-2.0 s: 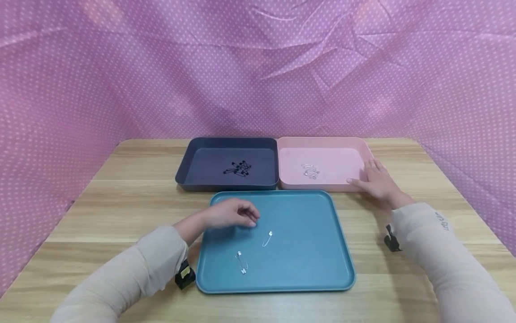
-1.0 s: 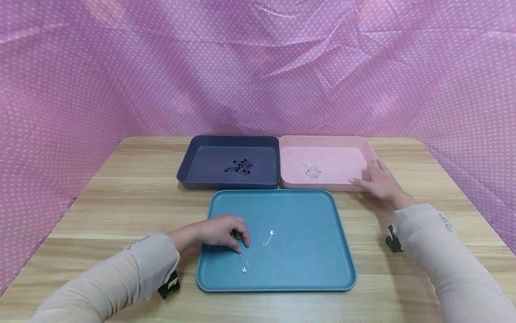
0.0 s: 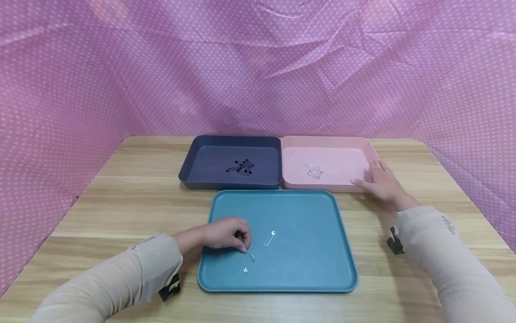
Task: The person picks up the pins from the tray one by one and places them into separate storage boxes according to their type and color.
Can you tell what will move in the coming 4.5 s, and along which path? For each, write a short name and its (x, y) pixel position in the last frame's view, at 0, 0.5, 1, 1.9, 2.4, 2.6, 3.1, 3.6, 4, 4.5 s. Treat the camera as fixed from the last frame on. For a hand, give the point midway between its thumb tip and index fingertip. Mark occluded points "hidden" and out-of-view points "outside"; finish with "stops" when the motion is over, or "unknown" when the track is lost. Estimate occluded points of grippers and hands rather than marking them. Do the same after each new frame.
silver safety pin: (250, 254) (263, 223) (287, 191) (309, 162) hidden hidden hidden hidden hidden hidden
left hand: (243, 248) (256, 221) (278, 189) (302, 161) (302, 160) (301, 161) (298, 163) (302, 161) (301, 161) (289, 168)

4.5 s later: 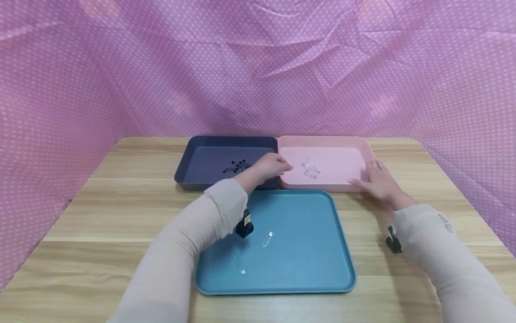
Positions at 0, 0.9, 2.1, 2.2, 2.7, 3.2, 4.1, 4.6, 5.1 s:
silver safety pin: (240, 266) (240, 266) (240, 266) (240, 266) (239, 269) (247, 257) (289, 185) (311, 166) hidden
left hand: (287, 168) (262, 207) (239, 261) (238, 262) (234, 265) (241, 250) (285, 180) (305, 164) (308, 163)

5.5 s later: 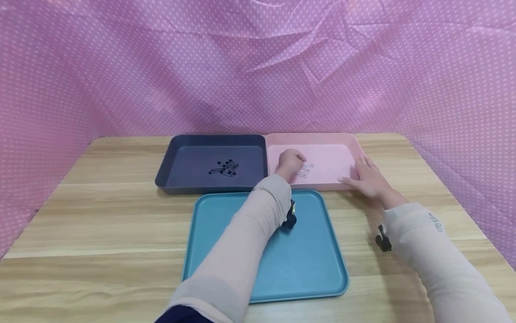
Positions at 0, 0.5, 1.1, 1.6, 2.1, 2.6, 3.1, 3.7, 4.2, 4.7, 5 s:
silver safety pin: (256, 245) (256, 245) (256, 245) (256, 245) (256, 245) (256, 245) (257, 243) (261, 245) (270, 218) (287, 187) (295, 175)
left hand: (299, 163) (300, 159) (293, 166) (285, 179) (268, 205) (256, 232) (252, 242) (252, 243) (263, 219) (280, 190) (287, 176)

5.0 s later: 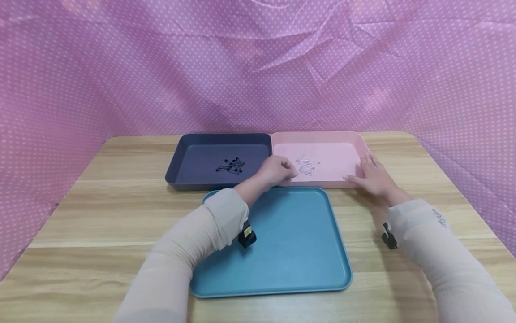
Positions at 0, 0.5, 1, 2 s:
left hand: (292, 174) (298, 164) (296, 161) (299, 160)

